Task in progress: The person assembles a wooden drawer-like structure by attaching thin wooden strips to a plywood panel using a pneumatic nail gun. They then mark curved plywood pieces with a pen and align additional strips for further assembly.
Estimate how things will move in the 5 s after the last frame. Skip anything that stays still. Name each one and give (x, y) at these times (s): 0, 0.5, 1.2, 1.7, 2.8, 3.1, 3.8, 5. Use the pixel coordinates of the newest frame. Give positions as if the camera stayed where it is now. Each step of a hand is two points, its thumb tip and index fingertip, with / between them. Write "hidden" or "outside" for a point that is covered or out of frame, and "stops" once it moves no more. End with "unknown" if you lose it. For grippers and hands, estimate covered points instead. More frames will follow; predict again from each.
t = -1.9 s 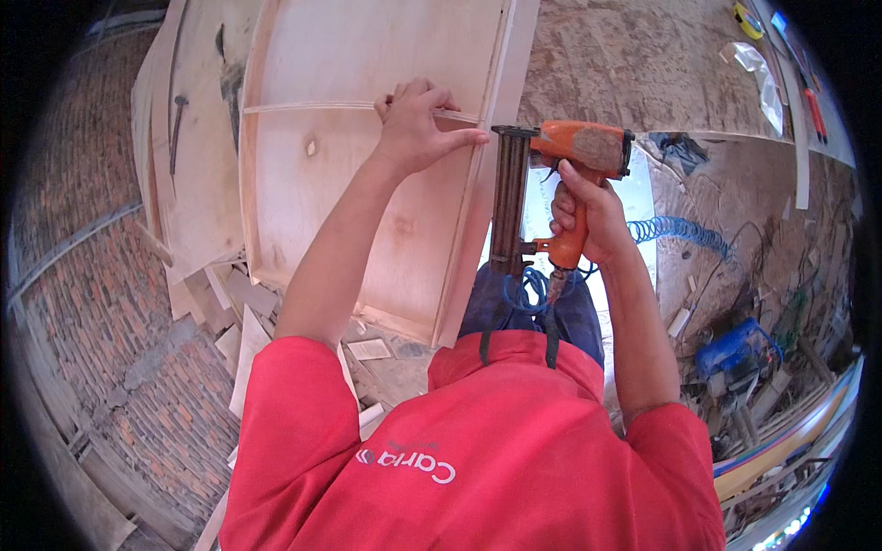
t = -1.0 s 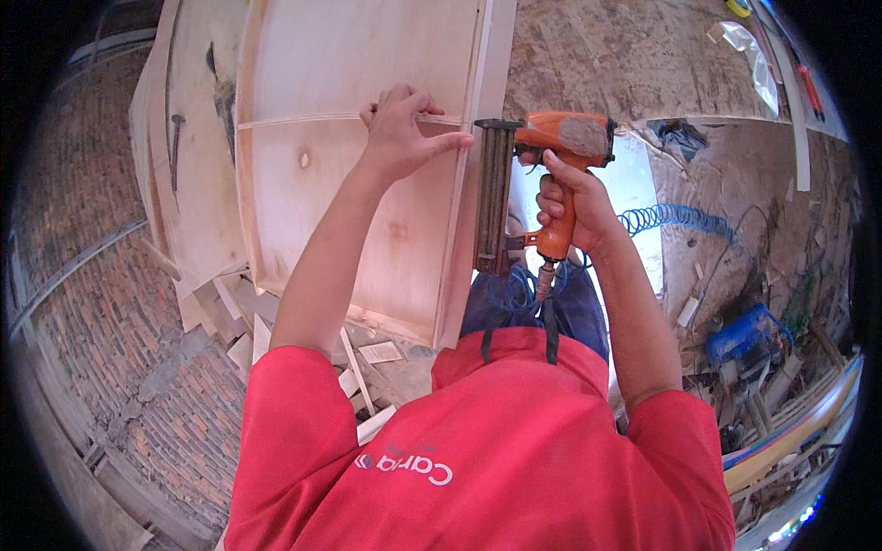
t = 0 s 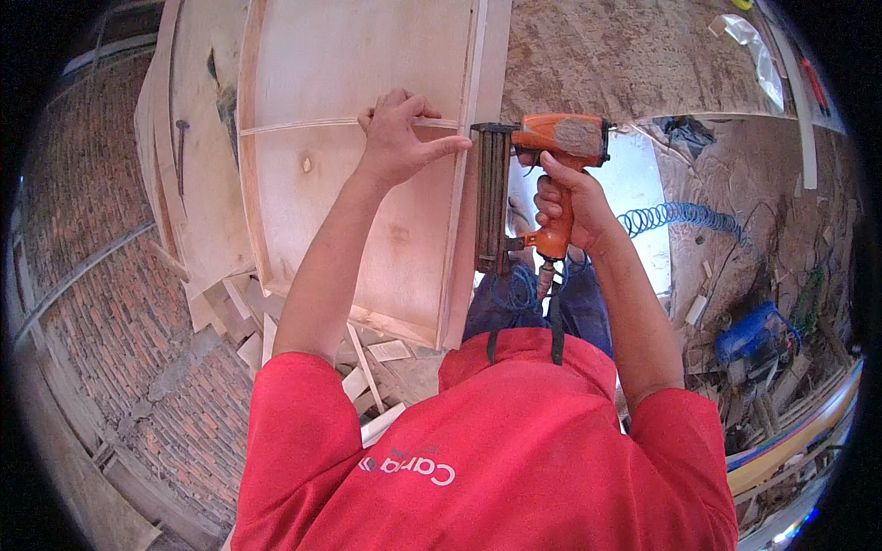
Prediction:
orange pneumatic nail gun: (543, 171) (600, 149) (633, 10) outside outside outside outside outside
plywood drawer-like frame with dividers: (361, 149) (349, 56) (358, 17) outside (366, 1) outside outside outside
left hand: (465, 150)/(429, 121) (475, 149)/(441, 113) (526, 73)/(464, 23) outside outside outside outside outside
right hand: (545, 155)/(525, 163) (614, 126)/(598, 142) (628, 33)/outside outside outside outside outside outside

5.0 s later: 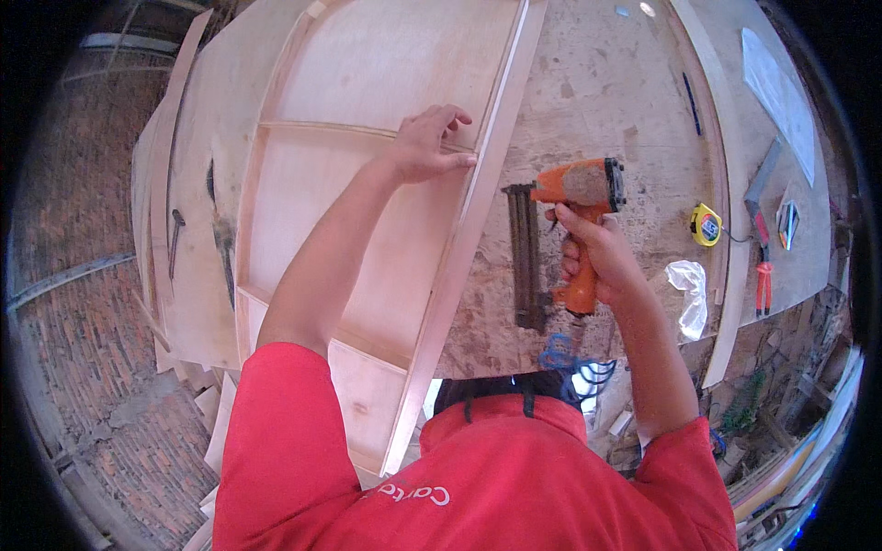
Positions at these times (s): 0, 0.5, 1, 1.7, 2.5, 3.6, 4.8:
orange pneumatic nail gun: (568, 220) (538, 206) (537, 207) (537, 207) (681, 402) (754, 199) (759, 212)
plywood drawer-like frame with dividers: (361, 207) (356, 212) (355, 212) (356, 216) (352, 205) (339, 219) (339, 219)
left hand: (472, 161)/(464, 123) (468, 162)/(463, 121) (467, 163)/(462, 123) (468, 162)/(463, 123) (481, 192)/(467, 159) unknown
right hand: (563, 211)/(554, 217) (542, 184)/(528, 196) (540, 186)/(528, 199) (544, 186)/(530, 200) (692, 409)/(695, 371) (743, 215)/(752, 189) (624, 380)/(631, 368)

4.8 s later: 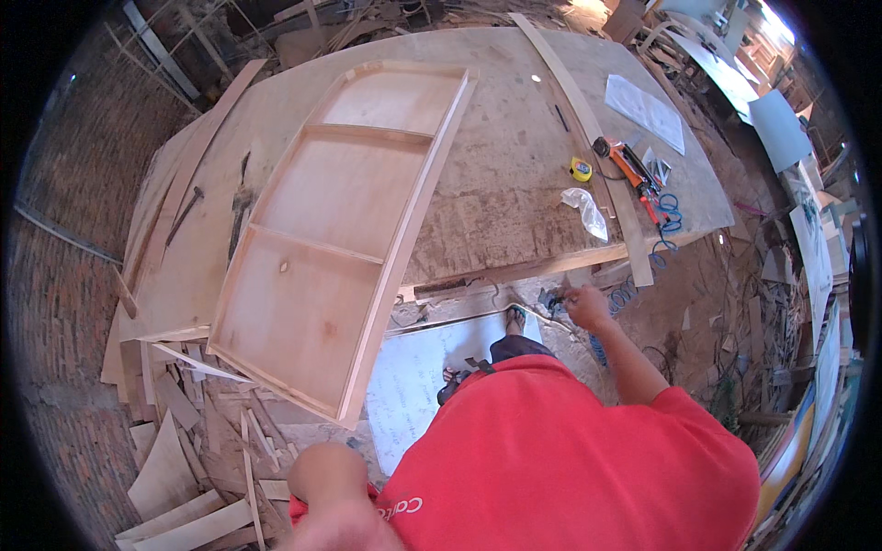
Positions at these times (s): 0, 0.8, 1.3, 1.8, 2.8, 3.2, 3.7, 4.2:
left hand: outside (379, 359)/(355, 323) stops
right hand: (565, 304)/(568, 298) (580, 358)/(581, 353) (581, 356)/(583, 352) (577, 349)/(577, 346) (572, 352)/(574, 349) stops

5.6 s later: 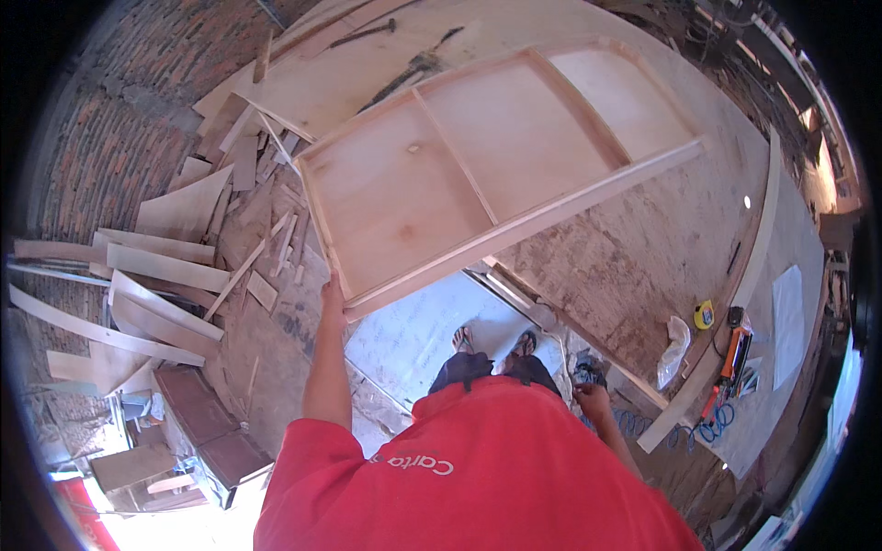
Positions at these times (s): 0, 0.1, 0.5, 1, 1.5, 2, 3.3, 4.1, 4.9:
plywood drawer-like frame with dividers: (503, 145) (506, 153) (546, 139) (573, 153) (573, 153) (581, 164) (586, 151) (610, 160) (637, 148)
blue pen: (732, 258) (732, 258) (732, 258) (732, 258) (719, 244) (717, 282) hidden hidden (741, 350)
left hand: (334, 270)/(344, 276) (342, 275)/(355, 280) (433, 301)/(439, 312) (480, 349)/(468, 341) (462, 371)/(453, 355) (492, 325)/(517, 287) (556, 335)/(590, 325) (497, 267)/(472, 215) (539, 200)/(506, 111)
right hand: (573, 393)/(576, 387) (573, 390)/(576, 383) (602, 343)/(604, 336) (723, 285)/(728, 279) (719, 267)/(722, 265) (710, 298)/(709, 296) (610, 371)/(599, 356) (655, 377)/(658, 372) (632, 323)/(696, 342)

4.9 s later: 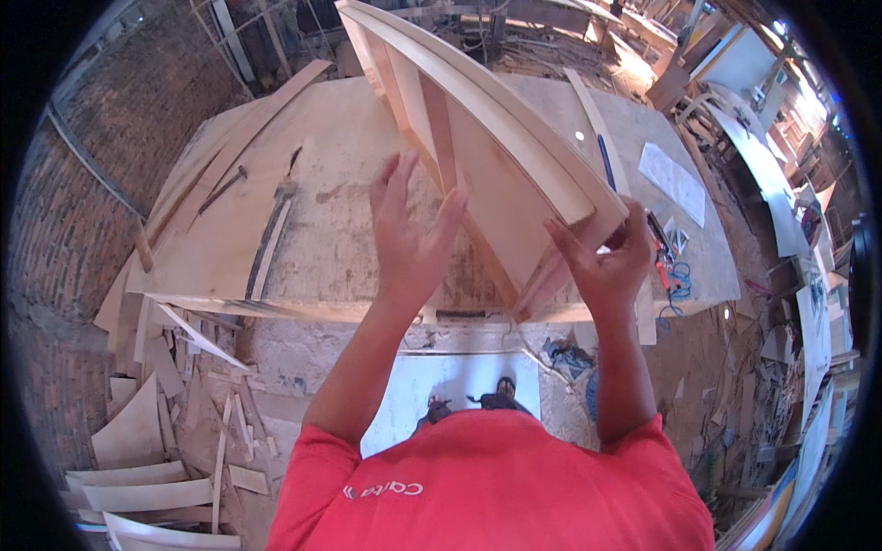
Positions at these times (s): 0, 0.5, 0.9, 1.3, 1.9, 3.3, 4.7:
plywood drawer-like frame with dividers: (482, 158) (397, 168) (388, 189) (397, 150) (424, 147) (429, 166) (439, 210)
blue pen: (608, 168) (491, 196) (592, 211) (522, 131) (344, 113) (531, 301) (525, 324)
left hand: (458, 199)/(409, 163) (453, 188)/(376, 153) (371, 197)/(313, 159) (281, 162)/(297, 136) (245, 172)/(272, 143) (462, 191)/(382, 166) (401, 215)/(356, 168)
right hand: (555, 225)/(595, 202) (478, 294)/(499, 237) (640, 184)/(613, 168) (554, 9)/(478, 49) (295, 153)/(302, 164) (490, 292)/(524, 247) (516, 312)/(509, 317)

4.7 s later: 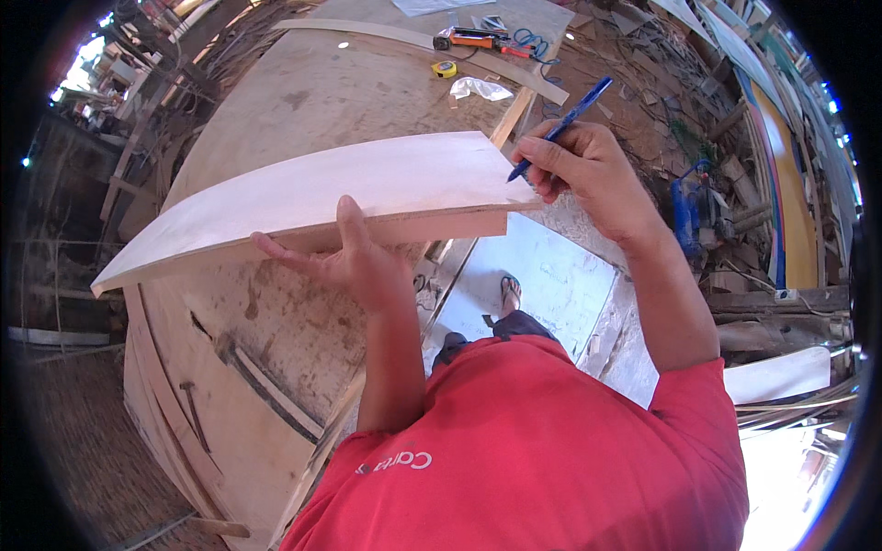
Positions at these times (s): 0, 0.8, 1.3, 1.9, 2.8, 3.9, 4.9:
plywood drawer-like frame with dividers: (331, 200) (332, 187) (331, 187) (323, 182) (233, 193) (302, 201) (298, 346)
blue pen: (560, 129) (541, 123) (543, 127) (554, 121) (453, 129) (745, 103) (494, 48)
left hand: (345, 202)/(259, 229) (343, 194)/(259, 220) (345, 194)/(257, 219) (345, 187)/(257, 213) (243, 215)/(163, 249) (224, 247)/(160, 221) (274, 413)/(233, 420)
right hand: (527, 142)/(519, 157) (509, 141)/(516, 161) (510, 142)/(515, 163) (526, 129)/(524, 143) (444, 136)/(414, 93) (705, 84)/(693, 62) (483, 88)/(445, 49)

